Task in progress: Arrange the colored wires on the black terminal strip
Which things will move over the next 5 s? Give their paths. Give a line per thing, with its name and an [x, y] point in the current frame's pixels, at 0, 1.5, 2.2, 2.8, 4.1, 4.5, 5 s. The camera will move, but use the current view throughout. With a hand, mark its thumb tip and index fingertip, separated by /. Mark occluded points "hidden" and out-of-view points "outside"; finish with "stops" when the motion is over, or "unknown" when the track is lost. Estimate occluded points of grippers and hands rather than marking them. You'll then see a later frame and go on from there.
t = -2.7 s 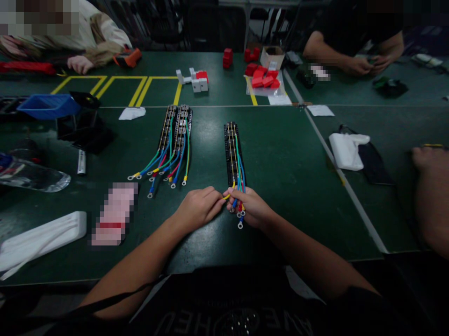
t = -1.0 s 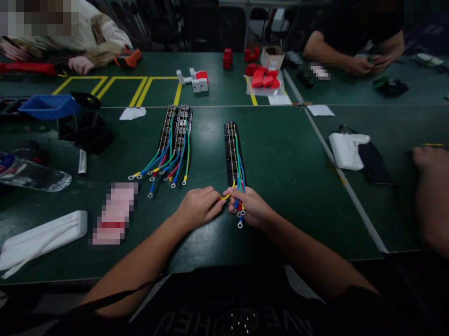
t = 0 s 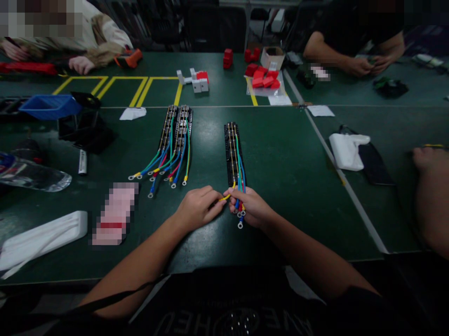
left hand: [224, 203]/[222, 201] [224, 203]/[222, 201] [223, 203]/[222, 201] [224, 202]/[222, 202] [227, 199]/[226, 200] [225, 195]/[224, 197] [228, 194]/[225, 197]

